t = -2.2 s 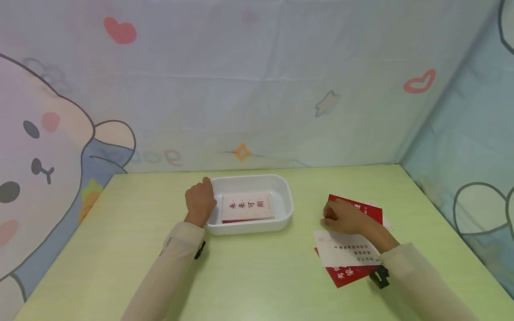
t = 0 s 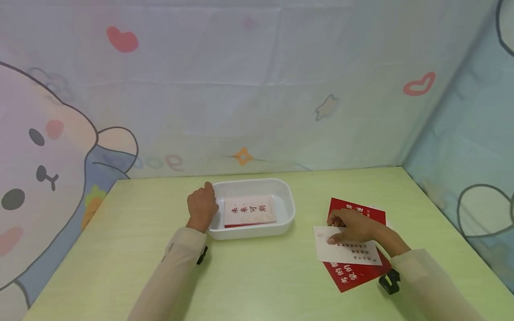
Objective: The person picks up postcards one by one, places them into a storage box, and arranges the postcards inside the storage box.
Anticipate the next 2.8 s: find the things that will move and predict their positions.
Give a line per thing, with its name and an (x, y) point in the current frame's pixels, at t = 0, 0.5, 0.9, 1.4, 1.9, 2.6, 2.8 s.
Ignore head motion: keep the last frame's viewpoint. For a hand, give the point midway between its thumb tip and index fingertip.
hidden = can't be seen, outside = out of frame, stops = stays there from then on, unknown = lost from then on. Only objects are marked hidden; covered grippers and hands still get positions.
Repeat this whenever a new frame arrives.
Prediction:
white postcard with small red text: (346, 246) (340, 242) (338, 240) (333, 235) (325, 229) (320, 226) (316, 223)
right hand: (329, 228) (325, 224) (324, 220) (323, 215) (320, 212) (316, 209) (313, 206)

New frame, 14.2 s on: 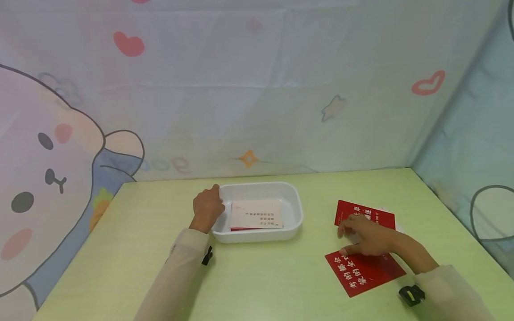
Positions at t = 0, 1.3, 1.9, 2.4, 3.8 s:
red postcard reading 考的都会 蒙的全对: (364, 267) (365, 263) (365, 260) (357, 256) (348, 233)
right hand: (341, 238) (349, 245) (349, 242) (348, 232) (348, 217)

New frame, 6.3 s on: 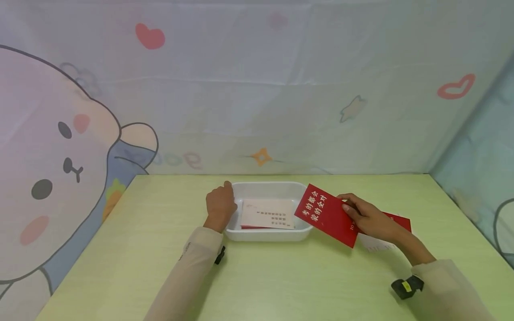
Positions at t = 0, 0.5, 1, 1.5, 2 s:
red postcard reading 考的都会 蒙的全对: (328, 215) (319, 210) (309, 205) (302, 203) (293, 203)
right hand: (338, 202) (330, 198) (322, 194) (318, 194) (312, 192)

